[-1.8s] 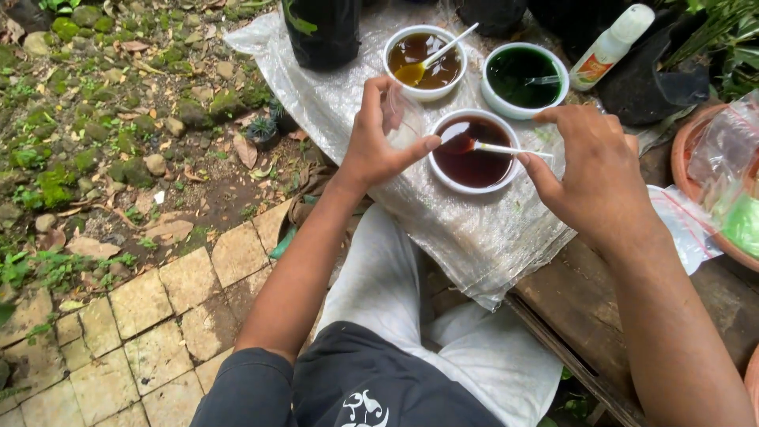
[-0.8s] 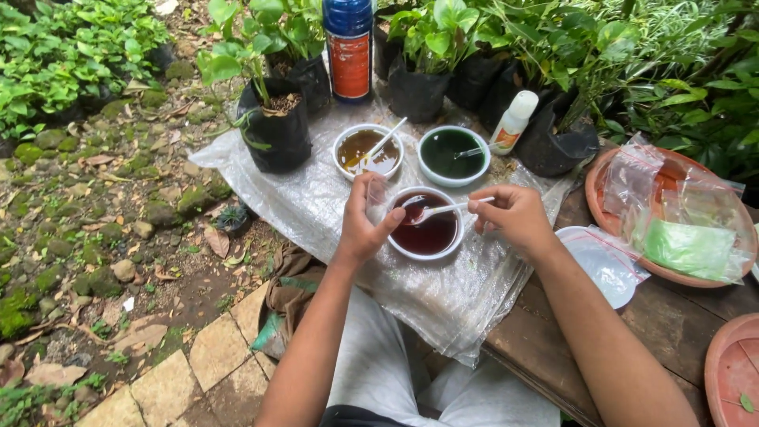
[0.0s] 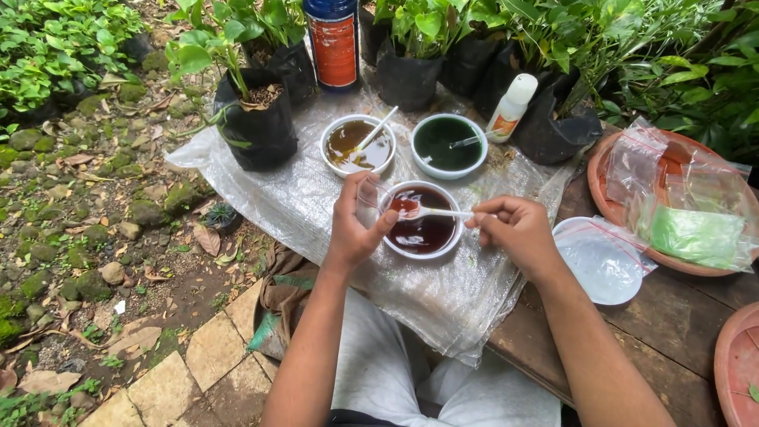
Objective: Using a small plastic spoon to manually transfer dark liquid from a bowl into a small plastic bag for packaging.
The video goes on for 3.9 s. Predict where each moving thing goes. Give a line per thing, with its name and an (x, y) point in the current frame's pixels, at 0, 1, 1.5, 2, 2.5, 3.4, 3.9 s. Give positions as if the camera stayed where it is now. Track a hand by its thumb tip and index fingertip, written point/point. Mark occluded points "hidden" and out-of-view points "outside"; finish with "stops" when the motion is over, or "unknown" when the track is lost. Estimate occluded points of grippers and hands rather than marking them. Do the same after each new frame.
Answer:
white plastic spoon: (439, 212) (455, 203) (465, 200) (461, 204) (464, 205) (466, 207) (456, 193)
small clear plastic bag: (369, 204) (376, 204) (384, 207) (377, 206) (377, 204) (377, 206) (375, 211)
left hand: (398, 211)/(379, 176) (405, 219)/(380, 175) (417, 225)/(391, 186) (410, 216)/(389, 183) (404, 208)/(384, 182) (408, 218)/(384, 190) (408, 217)/(383, 187)
right hand: (475, 217)/(470, 211) (493, 194)/(484, 187) (505, 188)/(494, 182) (506, 188)/(492, 184) (495, 191)/(483, 188) (502, 188)/(487, 185) (484, 165)/(474, 164)

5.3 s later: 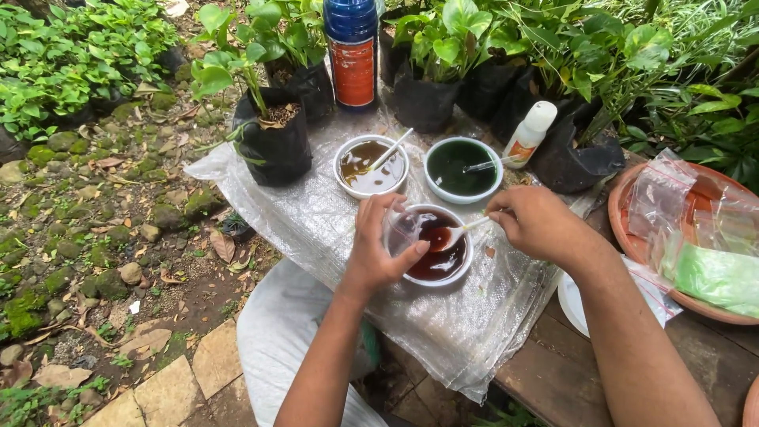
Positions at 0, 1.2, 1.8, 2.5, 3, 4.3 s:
white plastic spoon: (465, 229) (464, 223) (469, 205) (416, 229) (443, 207) (454, 238)
left hand: (426, 250)/(406, 205) (428, 250)/(405, 209) (429, 246)/(405, 212) (431, 241)/(398, 215) (424, 243)/(393, 206) (411, 240)/(396, 205)
right hand: (489, 216)/(487, 218) (493, 205)/(489, 213) (511, 196)/(502, 196) (433, 233)/(434, 224) (488, 207)/(480, 203) (479, 221)/(467, 222)

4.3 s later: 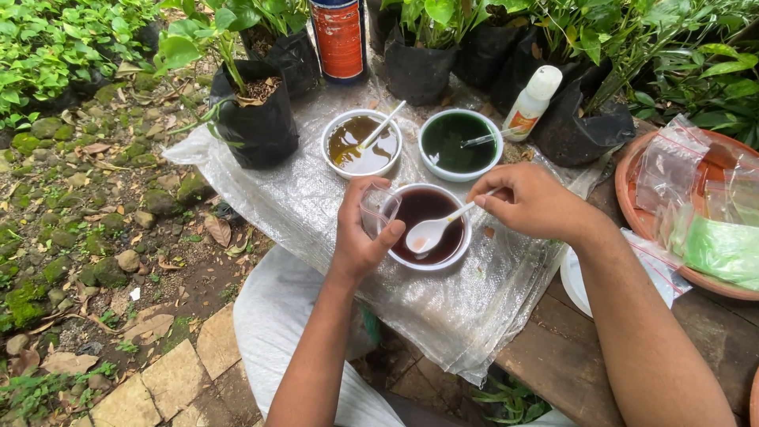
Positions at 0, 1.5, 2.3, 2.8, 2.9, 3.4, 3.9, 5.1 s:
white plastic spoon: (452, 218) (464, 201) (439, 183) (422, 199) (425, 197) (465, 184) (455, 198) (459, 229)
right hand: (478, 199)/(465, 201) (495, 183)/(487, 192) (481, 173)/(472, 174) (448, 199)/(446, 193) (451, 197)/(450, 189) (501, 170)/(492, 179) (484, 193)/(476, 187) (481, 209)/(468, 223)

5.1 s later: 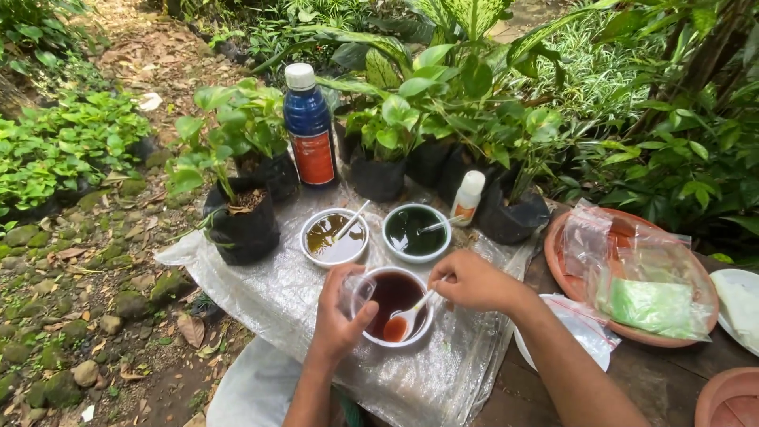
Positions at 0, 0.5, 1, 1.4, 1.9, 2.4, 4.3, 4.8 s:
white plastic spoon: (419, 305) (419, 297) (423, 287) (430, 258) (407, 263) (391, 273) (411, 300) (411, 300)
right hand: (434, 286)/(426, 299) (436, 281)/(429, 286) (443, 272)/(433, 275) (461, 254)/(450, 251) (442, 259)/(433, 255) (417, 267)/(411, 264) unknown

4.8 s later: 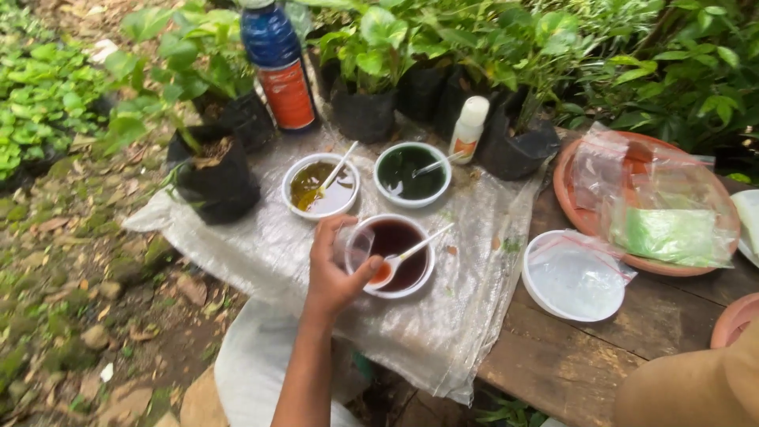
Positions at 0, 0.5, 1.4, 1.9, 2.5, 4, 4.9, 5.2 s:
white plastic spoon: (412, 251) (412, 251) (402, 260) (403, 257) (406, 245) (403, 216) (396, 222) (435, 228)
left hand: (381, 262)/(356, 223) (380, 263)/(356, 223) (376, 265)/(356, 227) (374, 266)/(355, 228) (376, 266)/(354, 226) (375, 268)/(351, 229) (371, 265)/(351, 230) (365, 260)/(352, 229)

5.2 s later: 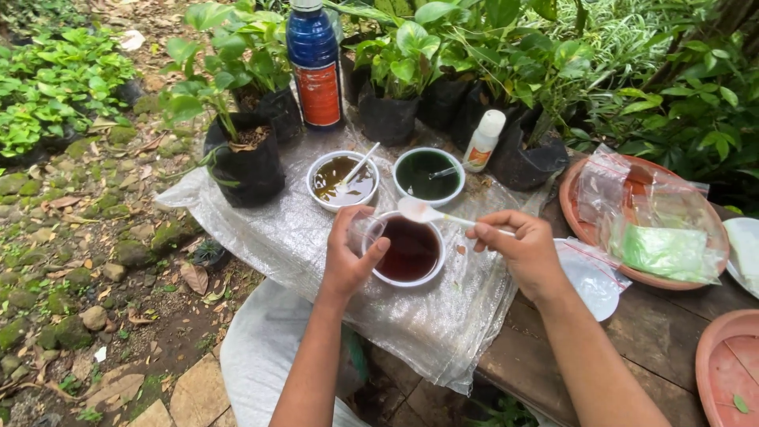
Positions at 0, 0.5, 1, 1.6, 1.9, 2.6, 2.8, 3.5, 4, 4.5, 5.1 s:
white plastic spoon: (453, 219) (444, 235) (443, 234) (443, 232) (443, 230) (435, 226) (423, 230) (430, 226) (440, 233) stops
right hand: (474, 229)/(476, 222) (465, 232)/(462, 228) (464, 233)/(463, 227) (464, 232)/(463, 226) (466, 231)/(464, 226) (467, 239)/(466, 225) (453, 250)/(450, 234) (461, 245)/(460, 232) (466, 228)/(460, 228) stops

